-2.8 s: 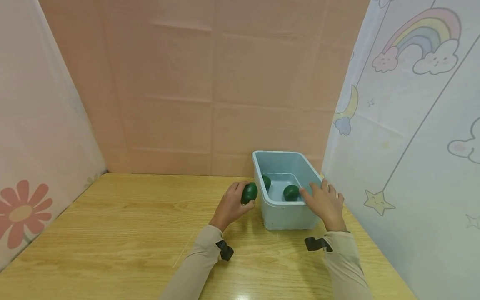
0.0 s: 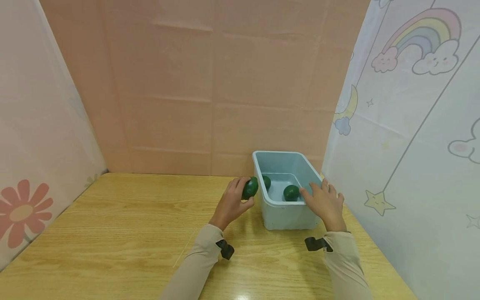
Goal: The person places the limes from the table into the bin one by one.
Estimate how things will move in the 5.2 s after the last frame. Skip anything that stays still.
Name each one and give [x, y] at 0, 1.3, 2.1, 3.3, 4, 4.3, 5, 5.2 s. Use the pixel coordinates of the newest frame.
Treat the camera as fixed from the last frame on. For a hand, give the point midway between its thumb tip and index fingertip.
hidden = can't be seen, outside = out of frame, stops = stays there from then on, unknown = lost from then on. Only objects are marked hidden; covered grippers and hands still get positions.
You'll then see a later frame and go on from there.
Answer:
dark green lime: [251, 188] [251, 186] [251, 183] [253, 181] [255, 181] [257, 181] stops

